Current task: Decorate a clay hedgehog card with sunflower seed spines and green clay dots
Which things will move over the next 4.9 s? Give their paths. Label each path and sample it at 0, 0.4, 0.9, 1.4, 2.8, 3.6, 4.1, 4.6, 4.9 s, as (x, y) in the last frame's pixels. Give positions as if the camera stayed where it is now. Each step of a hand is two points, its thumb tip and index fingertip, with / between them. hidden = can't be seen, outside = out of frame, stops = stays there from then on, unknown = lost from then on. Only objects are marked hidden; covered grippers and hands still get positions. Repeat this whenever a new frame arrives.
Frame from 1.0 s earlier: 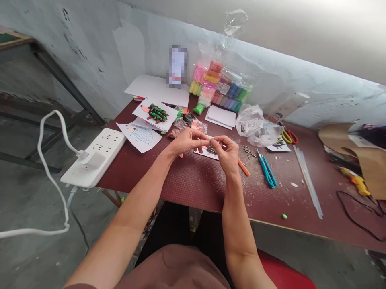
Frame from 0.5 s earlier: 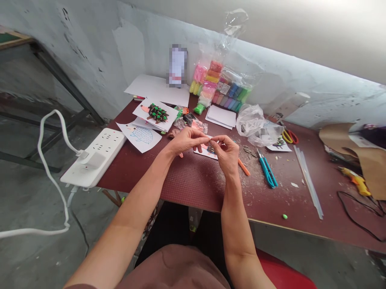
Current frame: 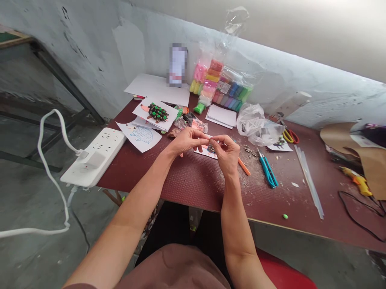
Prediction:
small peach clay piece: (210, 139) (209, 138) (209, 140) (207, 138) (208, 138) (211, 138) (201, 146) (206, 160) (212, 147)
left hand: (213, 142)/(210, 145) (214, 140)/(209, 144) (211, 143)/(209, 144) (212, 141)/(208, 144) (214, 135)/(211, 136) (214, 138)/(212, 137) (208, 132)/(206, 131) (212, 139)/(207, 141) (214, 149)/(211, 149)
right hand: (210, 140)/(209, 141) (210, 138)/(208, 140) (209, 139)/(207, 141) (210, 140)/(205, 138) (206, 137)/(203, 142) (209, 139)/(210, 145) (201, 147)/(200, 147) (205, 159)/(206, 163) (212, 146)/(211, 148)

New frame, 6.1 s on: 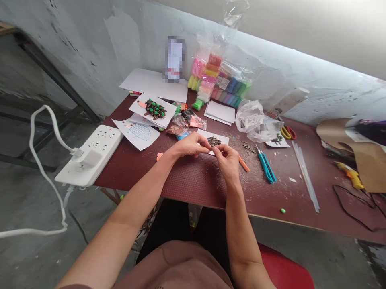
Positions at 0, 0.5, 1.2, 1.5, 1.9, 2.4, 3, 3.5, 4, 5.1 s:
left hand: (211, 153)/(211, 152) (211, 152)/(207, 154) (210, 148)/(205, 151) (207, 146)/(205, 151) (202, 148)/(200, 154) (202, 148)/(202, 154) (202, 148)/(200, 153) (202, 148)/(201, 155) (202, 151)/(205, 154) (203, 151)/(205, 153)
right hand: (212, 146)/(211, 151) (211, 148)/(209, 153) (211, 151)/(208, 149) (214, 151)/(211, 152) (211, 151)/(208, 153) (211, 150)/(208, 151) (213, 154)/(208, 150) (214, 155)/(208, 149) (213, 157)/(207, 151) (211, 157)/(206, 151)

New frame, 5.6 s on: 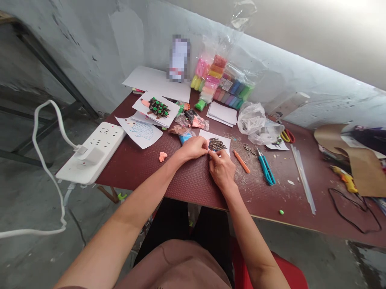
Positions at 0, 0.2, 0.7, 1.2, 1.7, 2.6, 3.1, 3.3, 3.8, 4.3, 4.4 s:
right hand: (213, 158)/(207, 151) (216, 158)/(209, 151) (216, 157)/(210, 150) (217, 157)/(211, 151) (214, 152)/(210, 155) (191, 125)/(191, 129) (194, 124)/(198, 128) (195, 125)/(198, 128) (200, 126)/(196, 124) (197, 127)/(195, 126) (198, 128)/(196, 129)

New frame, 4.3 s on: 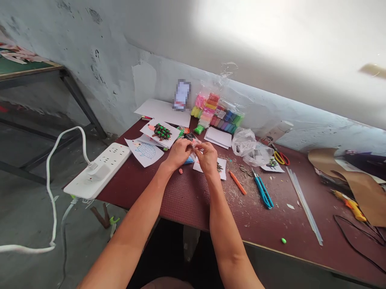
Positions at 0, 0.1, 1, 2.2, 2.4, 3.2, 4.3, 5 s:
small peach clay piece: hidden hidden hidden (201, 145) (208, 148) (209, 154) stops
left hand: (189, 149)/(192, 150) (189, 149)/(193, 150) (188, 147)/(192, 149) (203, 144)/(202, 148) (207, 149)/(201, 151) (211, 154)/(209, 149) (216, 160)/(208, 162) (215, 156)/(207, 159)
right hand: (194, 149)/(192, 148) (195, 149)/(193, 150) (192, 147)/(195, 152) (201, 145)/(198, 145) (207, 148)/(205, 149) (207, 154)/(204, 155) (212, 157)/(209, 156) (212, 160)/(205, 154)

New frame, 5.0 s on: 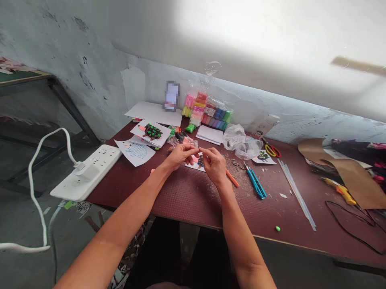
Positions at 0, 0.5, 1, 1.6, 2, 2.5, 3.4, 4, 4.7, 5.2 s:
small peach clay piece: (200, 149) (202, 153) (201, 156) (201, 158) stops
left hand: (204, 149)/(198, 154) (206, 157)/(202, 159) (206, 159)/(200, 161) (204, 163)/(200, 164) (204, 162)/(201, 163) (206, 163)/(201, 165) (205, 164)/(203, 166) (202, 167)/(200, 168) stops
right hand: (203, 154)/(197, 149) (201, 151)/(202, 155) (200, 154)/(202, 158) (199, 156)/(201, 161) (201, 156)/(202, 161) (202, 158)/(202, 163) (203, 158)/(205, 163) (200, 160)/(201, 162) stops

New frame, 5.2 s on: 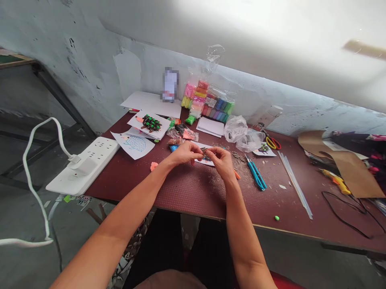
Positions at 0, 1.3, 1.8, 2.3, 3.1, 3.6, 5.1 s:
small peach clay piece: (204, 152) (208, 160) (206, 161) (207, 162) (206, 161) (207, 161) hidden
left hand: (203, 158)/(202, 159) (196, 158)/(199, 160) (196, 159)/(199, 160) (196, 159)/(199, 161) (196, 158)/(198, 162) (196, 158)/(198, 162) (191, 148)/(196, 147)
right hand: (203, 150)/(204, 154) (209, 159)/(206, 162) (208, 160)/(207, 161) (208, 161)/(207, 162) (209, 163)/(204, 161) (211, 164)/(204, 161) (219, 163)/(216, 159)

